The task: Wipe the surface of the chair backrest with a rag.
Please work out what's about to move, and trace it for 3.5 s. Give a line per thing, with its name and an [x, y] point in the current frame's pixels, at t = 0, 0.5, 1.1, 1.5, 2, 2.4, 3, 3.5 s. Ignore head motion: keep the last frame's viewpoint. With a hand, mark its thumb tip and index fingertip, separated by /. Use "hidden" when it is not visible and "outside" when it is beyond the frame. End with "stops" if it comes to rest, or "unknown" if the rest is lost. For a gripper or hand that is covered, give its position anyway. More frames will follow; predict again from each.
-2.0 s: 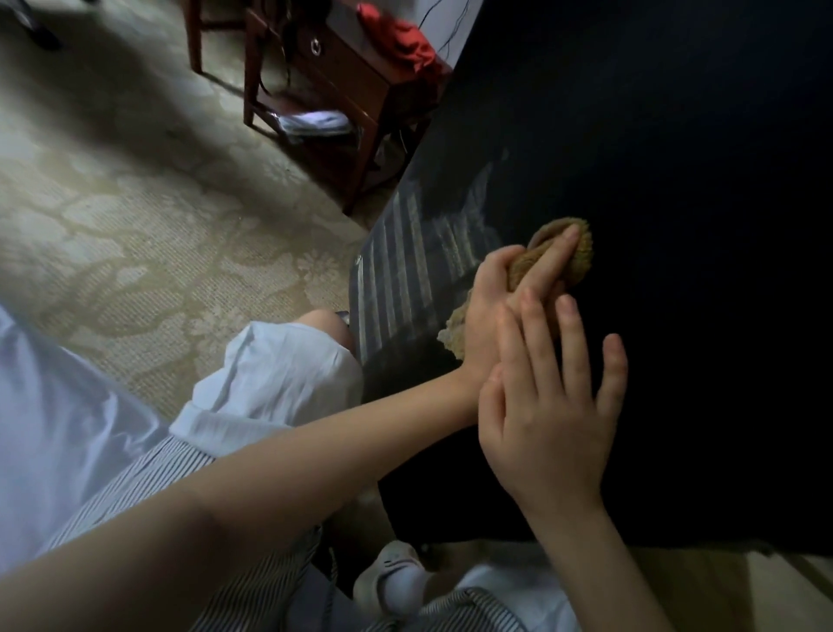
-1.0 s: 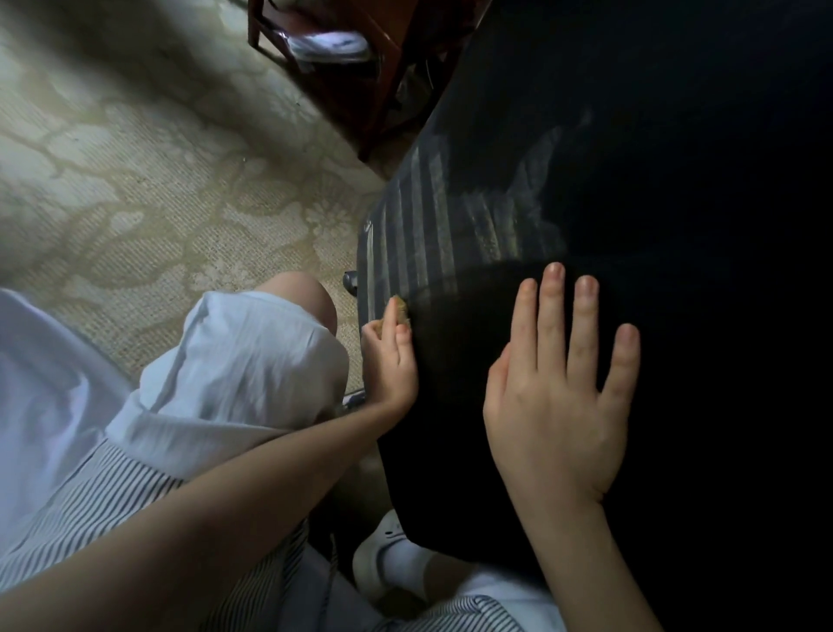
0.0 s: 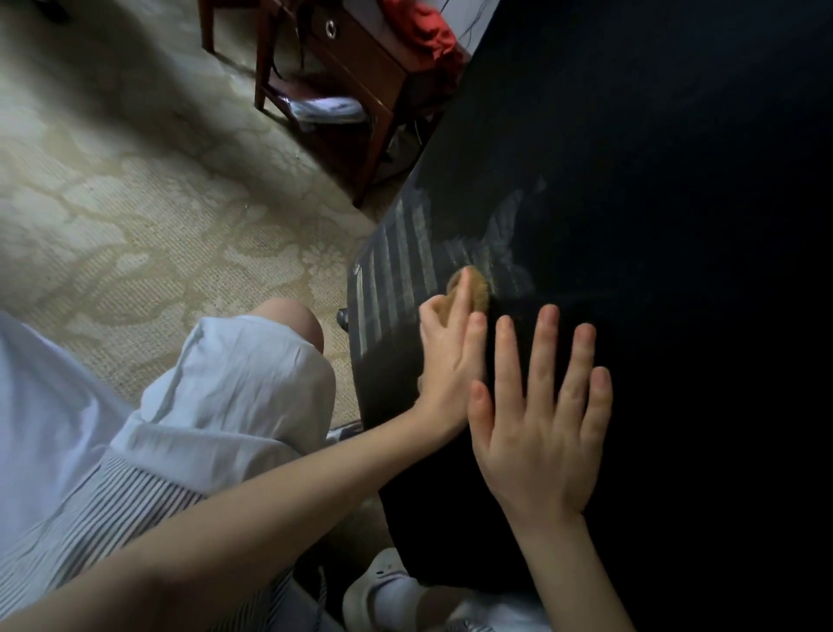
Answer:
yellow-brown rag: [463, 297] [591, 283] [568, 209] [519, 271] [395, 341] [392, 341] [425, 281] [454, 263]
black swivel office chair: [625, 287] [709, 318] [709, 317] [656, 317] [600, 304] [596, 289] [616, 288] [588, 289]
left hand: [481, 318]/[469, 270] [643, 305]/[668, 224] [601, 214]/[575, 147] [531, 283]/[510, 234] [398, 351]/[384, 325] [399, 342]/[384, 320] [405, 253]/[390, 229] [458, 271]/[443, 232]
right hand: [487, 369]/[522, 305] [556, 439]/[607, 369] [584, 379]/[635, 321] [563, 378]/[573, 310] [509, 375]/[520, 315] [500, 364]/[515, 305] [497, 368]/[512, 309] [476, 354]/[490, 302]

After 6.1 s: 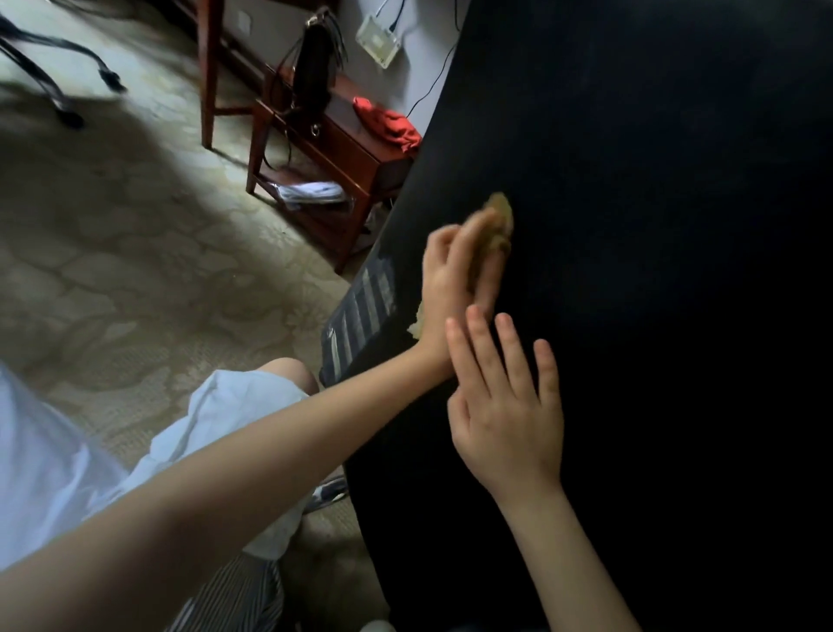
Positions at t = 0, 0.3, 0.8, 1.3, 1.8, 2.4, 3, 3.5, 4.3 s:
yellow-brown rag: [484, 245] [441, 267] [431, 299] [413, 296] [350, 362] [361, 340] [412, 304] [337, 354] [366, 333]
black swivel office chair: [618, 313] [610, 322] [589, 331] [526, 327] [502, 321] [511, 299] [521, 316] [509, 323] [528, 319]
left hand: [497, 257]/[493, 207] [446, 277]/[435, 245] [436, 307]/[419, 275] [423, 317]/[400, 280] [346, 363]/[339, 343] [357, 343]/[350, 326] [414, 313]/[397, 284] [340, 361]/[326, 342] [365, 339]/[350, 318]
right hand: [472, 374]/[468, 308] [466, 369]/[467, 308] [480, 397]/[478, 347] [417, 347]/[426, 300] [413, 343]/[419, 295] [420, 352]/[426, 302] [449, 399]/[443, 350] [438, 387]/[435, 342] [434, 376]/[432, 334]

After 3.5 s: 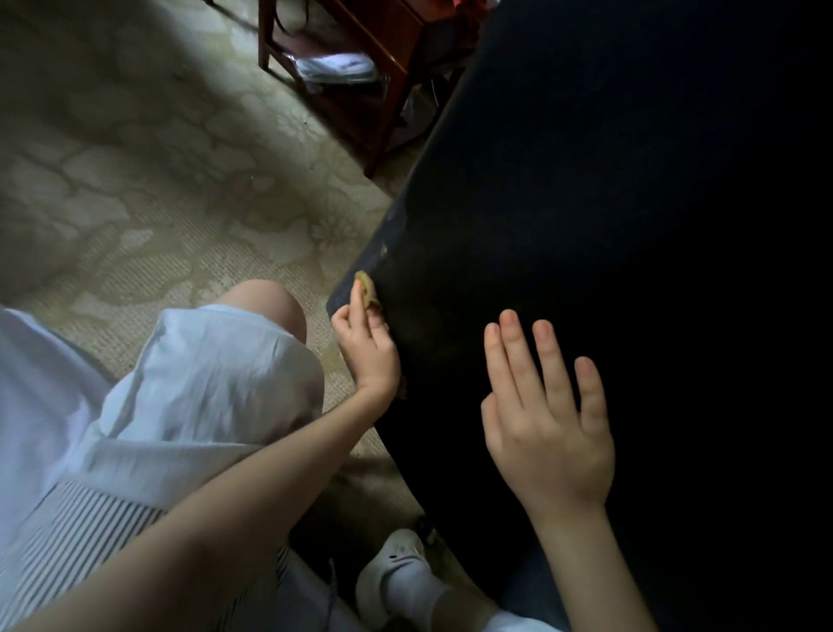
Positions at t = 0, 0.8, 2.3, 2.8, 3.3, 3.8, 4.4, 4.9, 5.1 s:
yellow-brown rag: [368, 297] [404, 278] [339, 337] [436, 233] [437, 325] [367, 329] [453, 370] [502, 269] [590, 310]
black swivel office chair: [625, 300] [657, 295] [638, 297] [642, 287] [658, 307] [657, 320] [671, 323] [725, 314] [781, 311]
left hand: [371, 307]/[354, 281] [404, 287]/[385, 257] [334, 341]/[330, 328] [442, 253]/[428, 201] [440, 334]/[443, 303] [372, 340]/[356, 315] [469, 395]/[461, 356] [503, 292]/[497, 237] [587, 348]/[599, 273]
right hand: [504, 376]/[504, 315] [499, 361]/[501, 300] [510, 400]/[511, 346] [501, 377]/[502, 320] [505, 378]/[506, 331] [527, 470]/[523, 397] [494, 439]/[475, 381] [490, 501]/[481, 429] [509, 555]/[502, 470]

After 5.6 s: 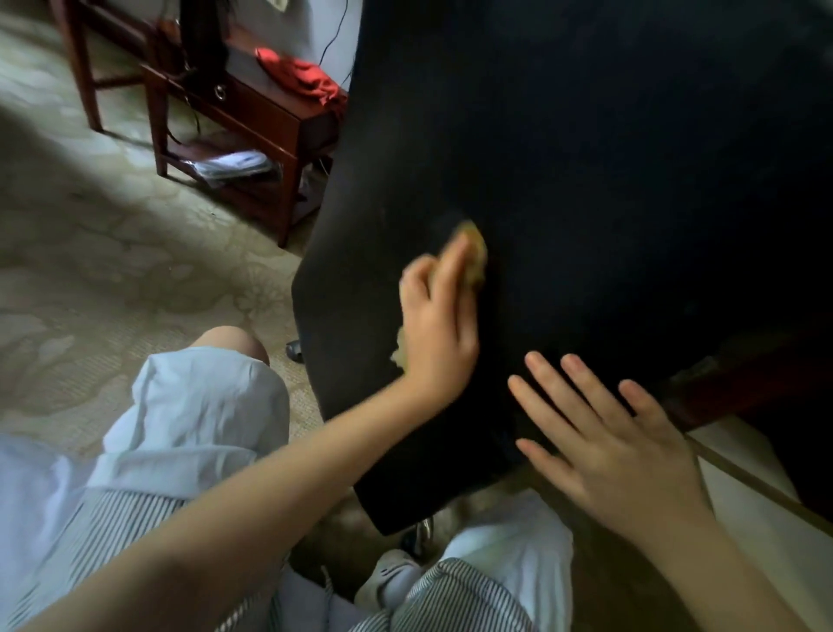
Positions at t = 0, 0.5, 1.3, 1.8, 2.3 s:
yellow-brown rag: [463, 265] [470, 264] [407, 409] [408, 343] [348, 281]
black swivel office chair: [540, 228] [553, 223] [504, 245] [447, 248] [411, 248]
left hand: [462, 288]/[456, 240] [475, 288]/[466, 234] [411, 429]/[408, 389] [424, 361]/[404, 314] [371, 283]/[393, 267]
right hand: [530, 421]/[525, 358] [527, 418]/[500, 386] [519, 372]/[497, 329] [458, 319]/[419, 260] [444, 319]/[403, 262]

